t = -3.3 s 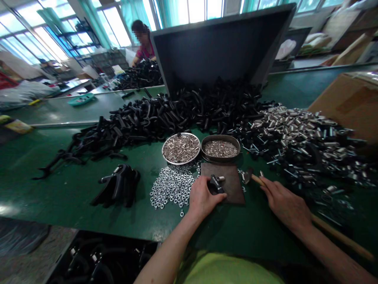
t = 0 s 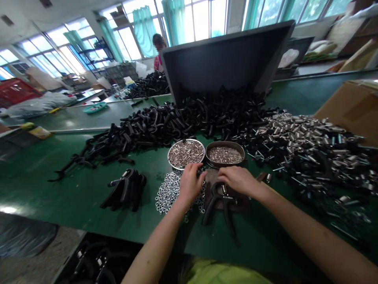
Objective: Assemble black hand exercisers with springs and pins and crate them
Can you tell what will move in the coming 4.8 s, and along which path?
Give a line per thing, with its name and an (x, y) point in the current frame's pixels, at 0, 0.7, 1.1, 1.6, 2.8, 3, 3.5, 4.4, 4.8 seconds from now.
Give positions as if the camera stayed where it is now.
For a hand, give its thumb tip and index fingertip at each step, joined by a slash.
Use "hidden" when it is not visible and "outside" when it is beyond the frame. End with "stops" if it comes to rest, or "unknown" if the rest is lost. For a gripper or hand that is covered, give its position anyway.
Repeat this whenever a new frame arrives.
wooden-handled hammer: hidden hidden (292, 211) (302, 214) (305, 210) hidden hidden hidden (293, 204)
black exerciser handle with spring: (228, 211) (228, 211) (227, 208) (227, 208) (211, 199) (212, 201) stops
black hooked exerciser handle: (211, 204) (211, 204) (211, 201) (217, 190) (224, 206) (228, 207) (228, 209) stops
small metal pin: hidden (194, 150) (225, 181) hidden hidden hidden hidden hidden hidden
left hand: (205, 173)/(204, 165) (186, 156)/(187, 155) (212, 190)/(211, 192) (219, 194)/(219, 195) (225, 208)/(224, 200) (233, 219)/(226, 202) (218, 164)/(220, 162) (221, 155)/(221, 155) (218, 188)/(215, 189)
right hand: (218, 176)/(221, 179) (195, 152)/(193, 150) (225, 176)/(224, 179) (223, 182)/(221, 185) (273, 189)/(269, 181) (239, 169)/(235, 166) (225, 159)/(224, 159) (230, 163)/(228, 164) (230, 183)/(230, 186)

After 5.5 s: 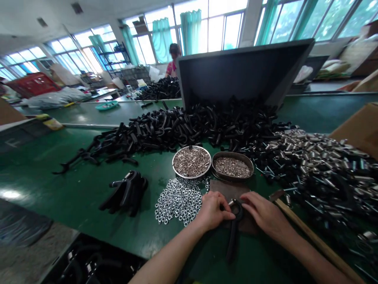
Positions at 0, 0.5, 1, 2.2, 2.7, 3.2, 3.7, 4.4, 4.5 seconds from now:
wooden-handled hammer: (310, 233) (297, 233) (284, 233) (281, 254) hidden hidden hidden hidden (262, 217)
black exerciser handle with spring: (224, 210) (223, 206) (217, 209) (219, 212) (212, 205) (117, 189) (115, 188) (117, 187) (117, 183)
black hooked exerciser handle: (234, 226) (235, 224) (235, 226) (236, 235) (225, 221) (130, 187) stops
left hand: (236, 217)/(231, 213) (237, 217)/(231, 211) (224, 227)/(230, 211) (220, 224)/(220, 222) (212, 214)/(207, 210) (115, 186)/(111, 190) (115, 178)/(129, 188) (119, 185)/(115, 196) (114, 184)/(111, 191)

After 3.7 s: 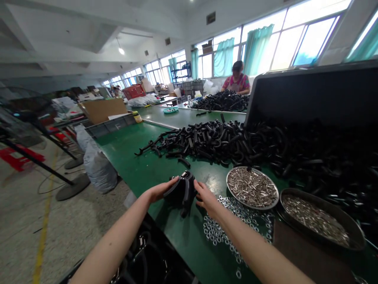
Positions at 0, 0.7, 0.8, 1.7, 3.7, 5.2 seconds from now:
black exerciser handle with spring: (175, 185) (177, 185) (178, 182) (262, 270) (197, 206) (177, 186)
black hooked exerciser handle: (187, 190) (187, 192) (188, 193) outside (208, 229) (185, 192)
left hand: (179, 178)/(185, 190) (182, 185)/(175, 192) (180, 183)/(174, 187) outside (196, 213)/(194, 208) (179, 194)/(177, 188)
right hand: (195, 180)/(194, 183) (216, 213)/(213, 203) (256, 239)/(249, 223) outside/(372, 280) unknown

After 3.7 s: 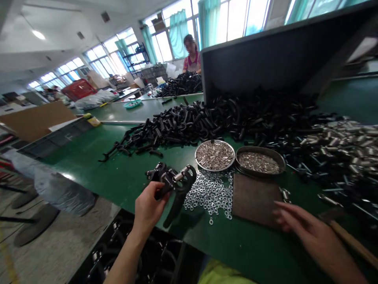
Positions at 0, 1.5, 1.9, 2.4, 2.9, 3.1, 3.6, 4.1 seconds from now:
black exerciser handle with spring: (165, 185) (147, 175) (148, 174) (143, 176) (136, 193) (138, 215) (147, 213) (104, 263)
black hooked exerciser handle: (179, 199) (157, 177) (156, 176) (155, 176) (150, 182) (152, 204) (159, 201) (130, 243)
stack of black hand exercisers: (158, 175) (157, 178) (158, 178) (153, 180) (143, 179) (144, 197) (150, 194) (119, 232)
left hand: (166, 191)/(163, 187) (150, 181)/(148, 177) (151, 176)/(149, 176) (146, 165)/(152, 178) (147, 196)/(153, 186) (155, 219)/(158, 201) (163, 214)/(165, 197) (140, 255)/(141, 231)

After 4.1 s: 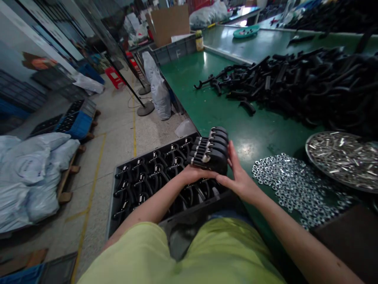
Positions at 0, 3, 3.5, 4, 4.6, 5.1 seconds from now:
black exerciser handle: hidden hidden hidden hidden outside (303, 187)

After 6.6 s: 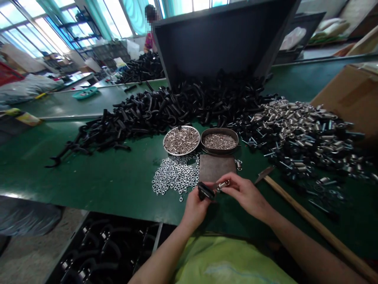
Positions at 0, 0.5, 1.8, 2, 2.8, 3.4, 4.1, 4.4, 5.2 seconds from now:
black exerciser handle: (205, 192) (215, 198) (211, 202) (214, 203) (217, 195) (207, 193) (207, 192) (204, 190) (205, 181)
silver coil spring: (224, 185) (223, 186) (216, 182) (219, 182) (220, 186) (206, 172) (202, 176) (201, 175) (206, 169)
adjusting screw with black knob: hidden hidden hidden hidden hidden (252, 143) (215, 187) (213, 182) (216, 182)
left hand: (216, 193)/(214, 188) (227, 197)/(221, 193) (217, 190)/(221, 193) (220, 188)/(224, 194) (223, 187)/(224, 196) (198, 172)/(212, 183) (207, 179)/(209, 184) (196, 173)/(207, 177) (215, 179)/(201, 173)
right hand: (221, 188)/(218, 184) (224, 187)/(218, 185) (320, 185)/(315, 182) (295, 174)/(291, 171) (225, 189)/(219, 187) (251, 149)/(254, 148) (217, 182)/(217, 189) (219, 183)/(213, 178) (218, 176)/(218, 182)

